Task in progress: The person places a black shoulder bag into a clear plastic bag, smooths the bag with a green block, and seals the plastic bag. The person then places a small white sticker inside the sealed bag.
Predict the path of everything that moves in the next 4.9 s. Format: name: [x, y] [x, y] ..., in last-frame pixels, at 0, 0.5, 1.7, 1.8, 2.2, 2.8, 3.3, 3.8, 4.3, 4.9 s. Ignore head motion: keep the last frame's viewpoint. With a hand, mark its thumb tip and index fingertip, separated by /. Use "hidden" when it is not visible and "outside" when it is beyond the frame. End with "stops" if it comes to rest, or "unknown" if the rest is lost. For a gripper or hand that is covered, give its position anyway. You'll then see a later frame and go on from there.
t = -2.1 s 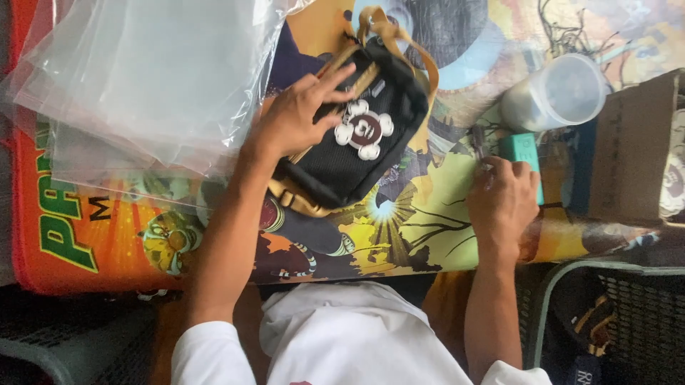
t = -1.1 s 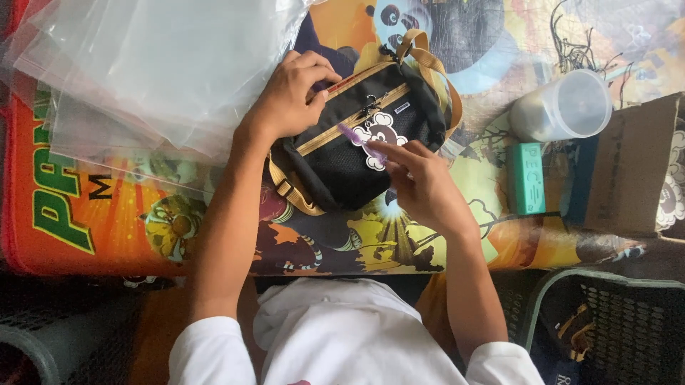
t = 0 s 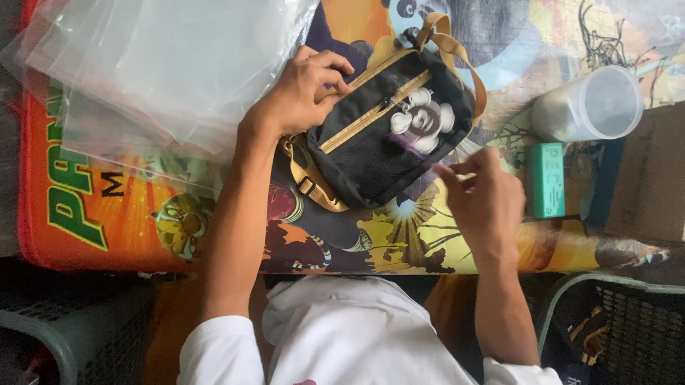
black shoulder bag with tan trim: [387, 128] [394, 113] [398, 112] [398, 113] [399, 116] stops
purple toothbrush: [428, 160] [455, 174] [401, 195] [422, 180] [406, 185] [446, 165] [427, 187] [464, 179] [470, 152] [415, 158]
left hand: [341, 96]/[349, 96] [360, 133]/[352, 86] [362, 135]/[366, 59] [361, 135]/[366, 53] [357, 105]/[367, 48] [350, 96]/[367, 52] [352, 97]/[374, 56] stops
right hand: [437, 166]/[468, 171] [460, 186]/[497, 195] [425, 206]/[444, 210] [458, 203]/[456, 193] [428, 195]/[444, 204] [449, 167]/[479, 188] [446, 200]/[480, 213] [485, 195]/[517, 215] [481, 162]/[503, 192] [432, 173]/[449, 187]

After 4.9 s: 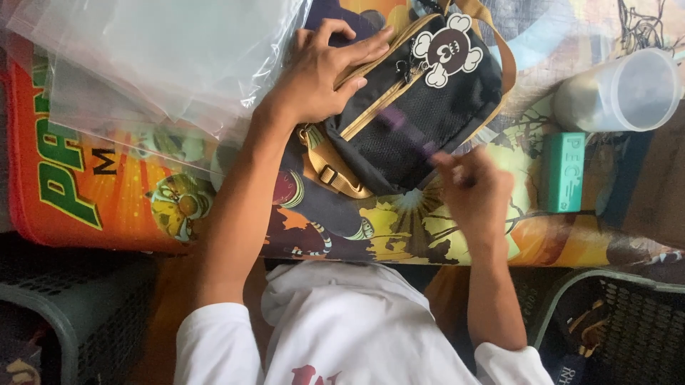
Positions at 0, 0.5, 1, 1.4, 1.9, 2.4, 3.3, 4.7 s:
black shoulder bag with tan trim: [413, 103] [415, 104] [412, 119] [416, 85] [456, 11] [469, 28] stops
purple toothbrush: [426, 145] [507, 137] [505, 126] [519, 127] stops
clear plastic zip bag: hidden hidden outside outside [162, 9] [195, 22] [506, 281] [441, 205]
left hand: [362, 79]/[386, 28] [363, 82]/[384, 32] [354, 45]/[361, 6] [232, 73]/[238, 55] [202, 90]/[210, 75] [194, 96]/[199, 87] [235, 99]/[231, 101] [376, 224]/[371, 155]
right hand: [443, 161]/[460, 177] [521, 149]/[532, 175] [507, 159]/[519, 148] [402, 157]/[403, 120] [400, 75]/[432, 12] [367, 40]/[354, 39] [638, 161]/[684, 149] [532, 184]/[630, 144]

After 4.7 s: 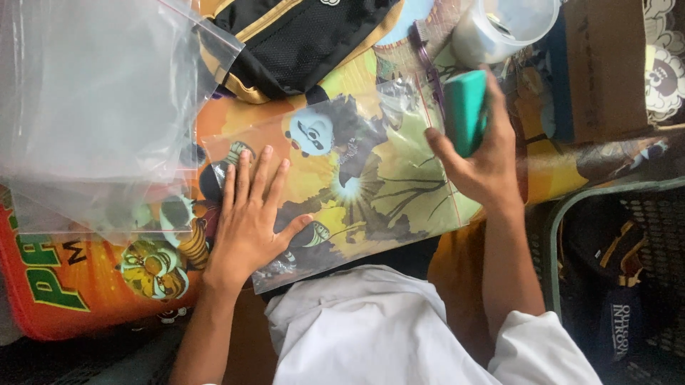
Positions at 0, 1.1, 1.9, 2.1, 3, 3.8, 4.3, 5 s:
green block: [467, 110] [470, 41] [295, 224] [298, 215] [355, 161] [430, 83] [279, 151] [424, 90]
clear plastic zip bag: [337, 182] [349, 182] [354, 155] [352, 149] [366, 210] [367, 217] [360, 174] [358, 159]
left hand: [313, 221]/[287, 162] [324, 207]/[293, 151] [311, 251]/[283, 202] [313, 258]/[282, 199] [325, 271]/[295, 207] [311, 251]/[272, 206] [290, 190]/[259, 140] [311, 211]/[249, 118]
right hand: [427, 131]/[486, 59] [451, 63]/[489, 22] [291, 240]/[277, 207] [294, 227]/[282, 193] [347, 195]/[345, 162] [411, 111]/[425, 76] [277, 171]/[280, 138] [413, 105]/[422, 56]

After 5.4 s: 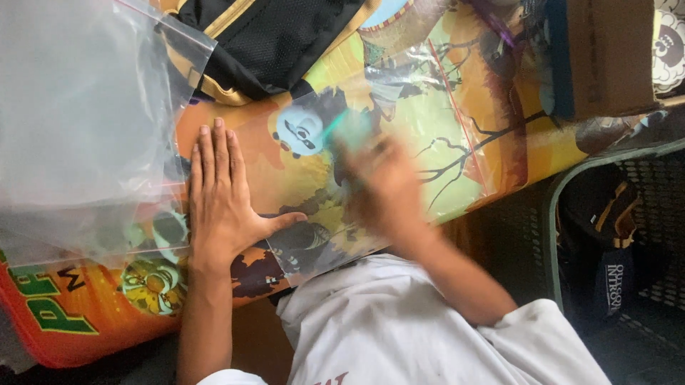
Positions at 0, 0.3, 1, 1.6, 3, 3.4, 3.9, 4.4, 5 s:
green block: [351, 134] [322, 191] [307, 231] [476, 143] [301, 130] [436, 41] [352, 153] [370, 117] [439, 53]
clear plastic zip bag: [353, 166] [355, 158] [356, 154] [353, 151] [360, 158] [361, 165] [356, 156] [358, 159] [367, 157]
left hand: [308, 218]/[227, 127] [291, 192]/[230, 129] [294, 195]/[228, 131] [297, 196]/[229, 131] [348, 241]/[295, 173] [347, 235]/[293, 168] [308, 210]/[268, 171] stops
right hand: [371, 179]/[339, 141] [320, 211]/[309, 183] [316, 253]/[298, 234] [458, 152]/[477, 116] [300, 157]/[279, 126] [417, 64]/[424, 15] [347, 180]/[330, 150] [381, 148]/[349, 112] [423, 83]/[434, 26]

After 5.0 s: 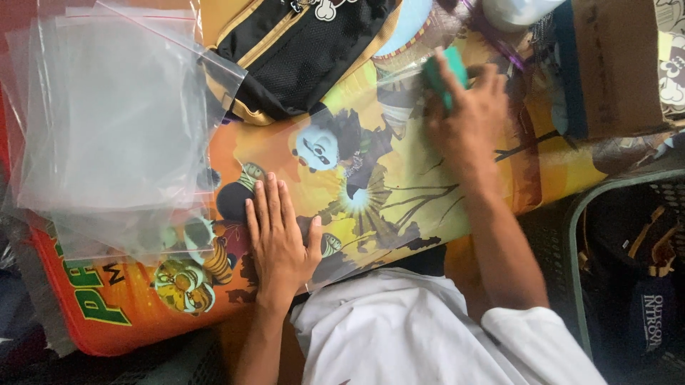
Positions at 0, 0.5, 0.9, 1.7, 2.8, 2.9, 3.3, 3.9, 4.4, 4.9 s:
green block: [446, 75] [513, 104] [513, 104] hidden [404, 97] [448, 72] [312, 178] [423, 144] [485, 147] [352, 215]
clear plastic zip bag: [375, 171] [362, 174] [372, 251] [354, 184] [365, 172] stops
left hand: [318, 219]/[280, 179] [322, 280]/[323, 249] [238, 290]/[248, 272] [295, 206]/[271, 184] [343, 241]/[293, 172] [343, 241]/[293, 172] [336, 245]/[283, 174] [328, 218]/[280, 168] [335, 223]/[281, 168] [285, 208]/[274, 178]
right hand: [432, 103]/[441, 51] [485, 230]/[449, 174] [507, 237]/[487, 235] [451, 79]/[474, 41] [403, 127]/[391, 88] [440, 100]/[435, 56] [321, 209]/[291, 179] [411, 169]/[430, 165] [469, 164]/[478, 127] [354, 238]/[334, 223]

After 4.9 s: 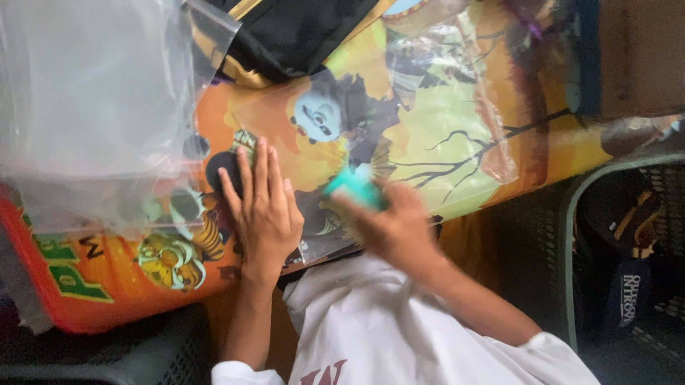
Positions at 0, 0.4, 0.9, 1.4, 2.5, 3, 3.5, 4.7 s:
green block: [356, 191] [520, 113] [406, 90] [293, 134] [361, 84] [349, 117] [503, 69] [537, 113]
left hand: [285, 183]/[273, 149] [304, 183]/[273, 148] [304, 188]/[269, 150] [304, 189]/[269, 150] [301, 185]/[254, 148] [304, 186]/[256, 148] [304, 185]/[258, 147] [188, 146]/[141, 117]
right hand: [358, 216]/[338, 200] [497, 122]/[520, 85] [402, 119]/[393, 90] [321, 167]/[270, 134] [362, 107]/[346, 86] [350, 146]/[332, 126] [486, 86]/[502, 43] [458, 132]/[492, 95]

